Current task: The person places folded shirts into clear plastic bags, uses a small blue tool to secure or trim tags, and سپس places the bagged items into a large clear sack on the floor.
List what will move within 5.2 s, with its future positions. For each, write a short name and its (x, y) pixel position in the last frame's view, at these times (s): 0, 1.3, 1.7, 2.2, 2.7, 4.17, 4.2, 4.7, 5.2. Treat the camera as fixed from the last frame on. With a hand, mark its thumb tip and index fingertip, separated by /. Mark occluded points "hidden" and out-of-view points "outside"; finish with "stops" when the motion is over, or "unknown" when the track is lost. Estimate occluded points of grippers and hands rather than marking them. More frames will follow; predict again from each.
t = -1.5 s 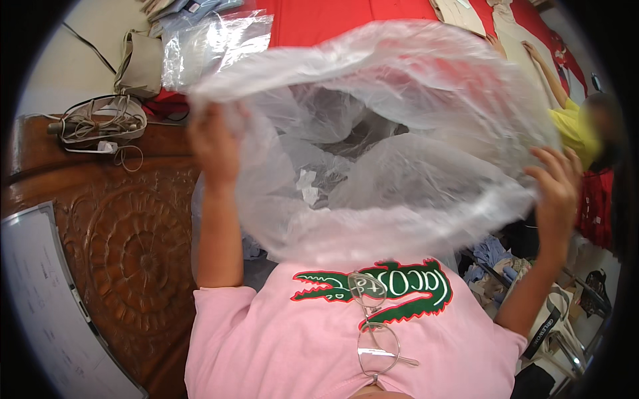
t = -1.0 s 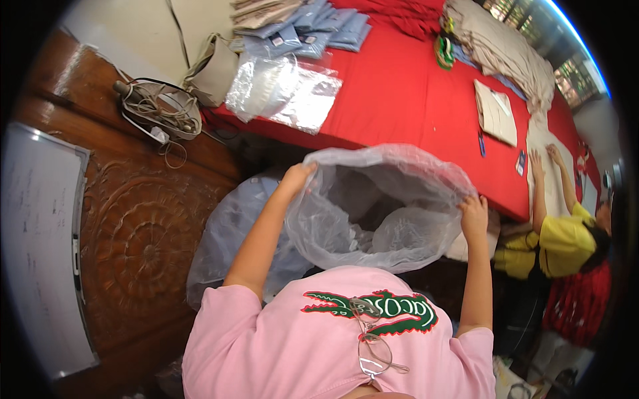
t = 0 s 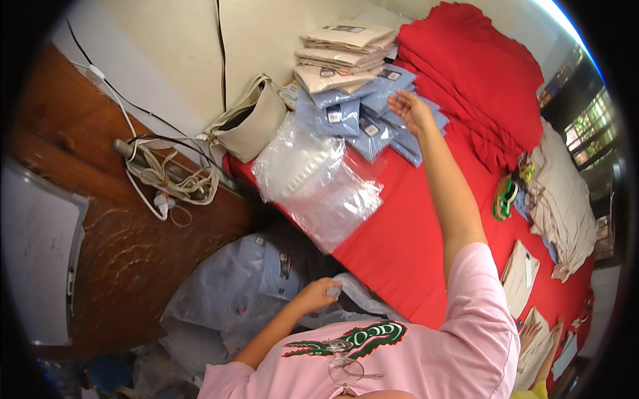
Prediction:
large clear plastic sack: (349, 302) (341, 286) (352, 304) (342, 338) (376, 351) (341, 290) (341, 289) (342, 284) (357, 306)
bagged beige garments: (347, 38) (345, 40) (378, 97) (387, 317) (367, 336) hidden hidden hidden hidden
bagged beige garments: (337, 58) (337, 58) hidden hidden hidden (356, 48) (357, 47) (357, 45) (383, 140)
left hand: (336, 300)/(341, 286) (325, 293)/(334, 281) (325, 289)/(337, 277) (347, 286)/(356, 276) (351, 307)/(366, 289) (322, 297)/(335, 275) (324, 297)/(337, 276) (329, 299)/(339, 278) (325, 295)/(340, 277)
right hand: (401, 90)/(394, 91) (369, 38)/(367, 39) (434, 71)/(426, 62) (411, 339)/(420, 318) (371, 337)/(378, 325) (397, 40)/(395, 53) (397, 35)/(395, 49) (384, 41)/(387, 42) (468, 153)/(456, 146)

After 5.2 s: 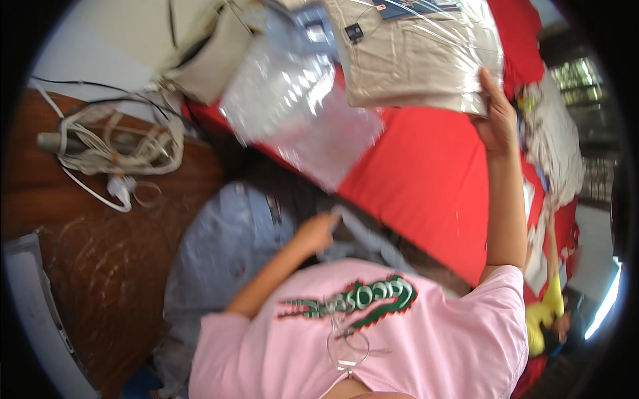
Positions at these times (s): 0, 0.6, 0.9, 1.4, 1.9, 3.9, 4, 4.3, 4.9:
large clear plastic sack: (364, 242) (383, 283) (379, 288) (375, 266) (379, 269) (397, 298) (396, 299) (405, 291) (404, 275)
bagged beige garments: (414, 52) (373, 270) (363, 258) (384, 255) (346, 233) hidden hidden hidden hidden
left hand: (328, 238)/(339, 214) (349, 235)/(361, 206) (344, 258)/(362, 231) (322, 233)/(339, 219) (331, 230)/(345, 202) (302, 269)/(311, 256) (308, 276)/(320, 268) (325, 242)/(335, 233) (349, 245)/(371, 230)
right hand: (486, 76)/(471, 67) (410, 285)/(396, 269) (379, 258)/(376, 248) (407, 251)/(405, 250) (378, 255)/(379, 253) (473, 314)/(467, 315) (471, 311)/(469, 310) (485, 296)/(490, 292) (468, 231)/(473, 217)

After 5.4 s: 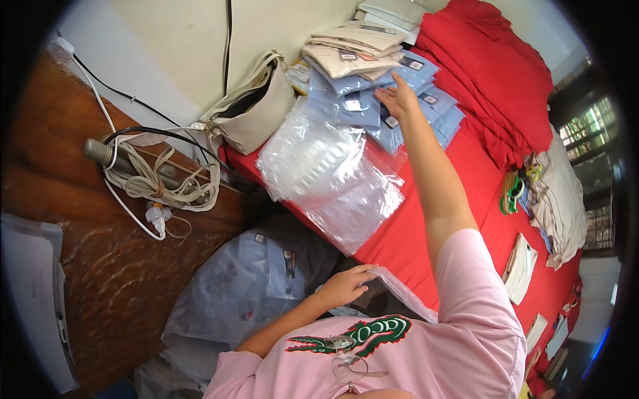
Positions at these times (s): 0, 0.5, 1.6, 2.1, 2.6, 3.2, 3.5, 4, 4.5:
large clear plastic sack: (389, 294) (365, 278) (360, 316) (419, 340) (408, 355) (396, 335) (427, 294) (416, 261) (427, 268)
bagged beige garments: (352, 50) (334, 47) (459, 322) (403, 363) (379, 321) (388, 318) hidden hidden hidden
left hand: (365, 289)/(376, 275) (353, 285)/(363, 273) (378, 283)/(393, 266) (391, 303)/(406, 272) (366, 325)/(382, 297) (333, 235)/(346, 234) (331, 168)/(341, 171) (358, 164)/(360, 154) (420, 263)/(435, 241)
right hand: (388, 71)/(382, 85) (363, 41)/(363, 46) (469, 358)/(471, 339) (414, 368)/(426, 348) (401, 328)/(415, 315) (439, 372)/(438, 366) (501, 316)/(502, 313) (495, 279)/(495, 284) (444, 278)/(459, 261)

